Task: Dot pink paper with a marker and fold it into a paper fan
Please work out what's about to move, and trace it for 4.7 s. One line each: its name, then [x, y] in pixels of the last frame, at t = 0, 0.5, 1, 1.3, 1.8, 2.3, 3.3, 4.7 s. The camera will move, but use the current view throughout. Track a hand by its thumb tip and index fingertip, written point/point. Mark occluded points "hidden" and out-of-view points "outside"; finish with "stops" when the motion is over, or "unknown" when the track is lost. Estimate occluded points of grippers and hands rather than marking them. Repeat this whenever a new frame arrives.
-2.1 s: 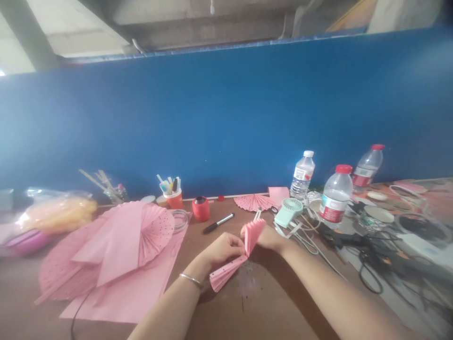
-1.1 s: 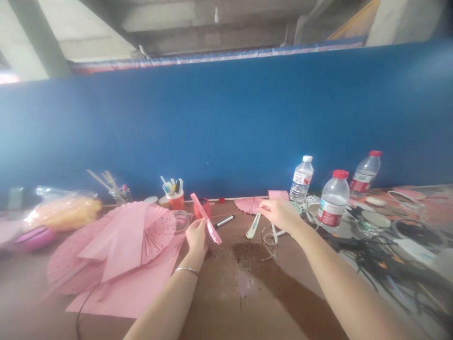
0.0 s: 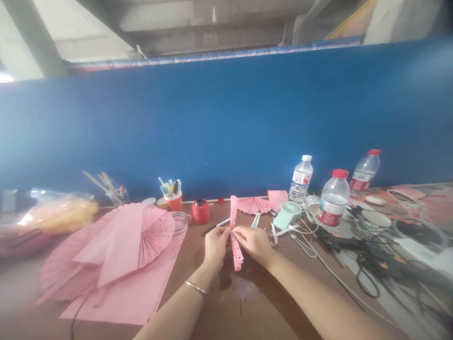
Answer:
pleated pink dotted paper: [234, 231] [233, 232] [236, 231] [236, 232] [235, 234] [234, 234] [249, 267] [234, 230]
left hand: [231, 229]/[233, 231] [231, 228]/[232, 230] [234, 228]/[235, 234] [235, 229]/[237, 232] [236, 229]/[237, 235] [236, 229]/[237, 236] [249, 263]/[247, 267] [232, 228]/[232, 231]

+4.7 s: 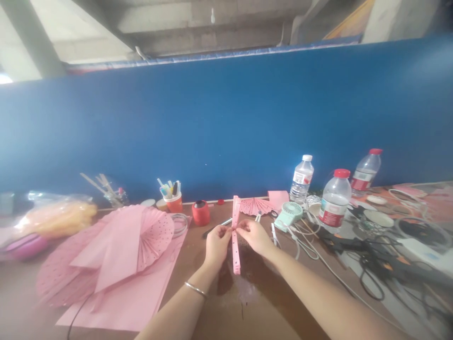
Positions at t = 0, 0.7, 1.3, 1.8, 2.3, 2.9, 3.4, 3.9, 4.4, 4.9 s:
pleated pink dotted paper: [234, 231] [236, 235] [231, 232] [232, 234] [243, 252] [239, 244] [232, 264] [229, 265] stops
left hand: [232, 229]/[232, 233] [231, 228]/[232, 231] [229, 227]/[230, 232] [231, 228]/[230, 233] [244, 247]/[242, 250] [240, 239]/[239, 244] [233, 240]/[238, 243] [232, 240]/[235, 243] [232, 238]/[234, 241] [233, 240]/[232, 238]
right hand: [238, 228]/[238, 231] [241, 236]/[234, 234] [239, 231]/[239, 235] [235, 234]/[235, 235] [243, 231]/[242, 232] [259, 208]/[256, 207] [241, 234]/[238, 233] [239, 241]/[236, 241] stops

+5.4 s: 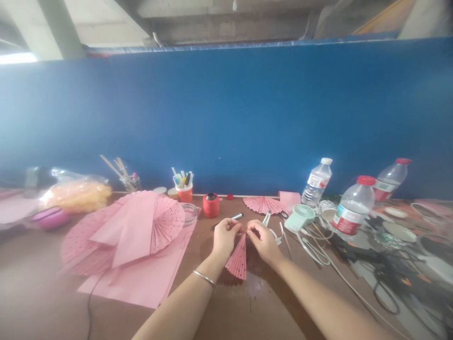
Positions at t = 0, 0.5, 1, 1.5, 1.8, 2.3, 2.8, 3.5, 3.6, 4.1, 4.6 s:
left hand: [241, 225]/[238, 224] [242, 225]/[241, 226] [247, 230]/[246, 229] [247, 230]/[245, 229] [239, 221]/[241, 222] [248, 230]/[248, 228] [247, 230]/[248, 231] [248, 232]/[250, 232] [248, 232]/[251, 233] [243, 231]/[245, 233] [246, 229]/[246, 232]

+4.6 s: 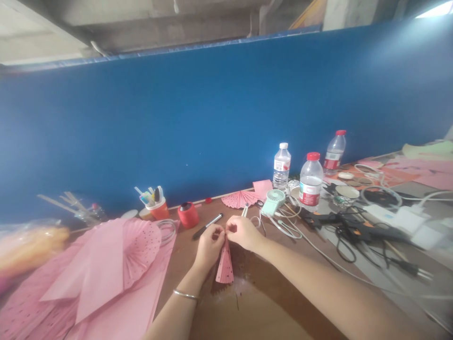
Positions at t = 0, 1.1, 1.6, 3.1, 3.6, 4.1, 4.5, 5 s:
pleated pink dotted paper: [226, 258] [230, 256] [236, 258] [233, 247] [232, 243] [224, 224] [222, 223] [220, 222]

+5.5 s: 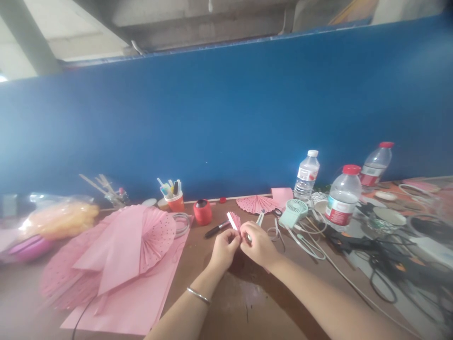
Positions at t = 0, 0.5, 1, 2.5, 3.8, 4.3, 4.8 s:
pleated pink dotted paper: [236, 224] [234, 222] [226, 219] stops

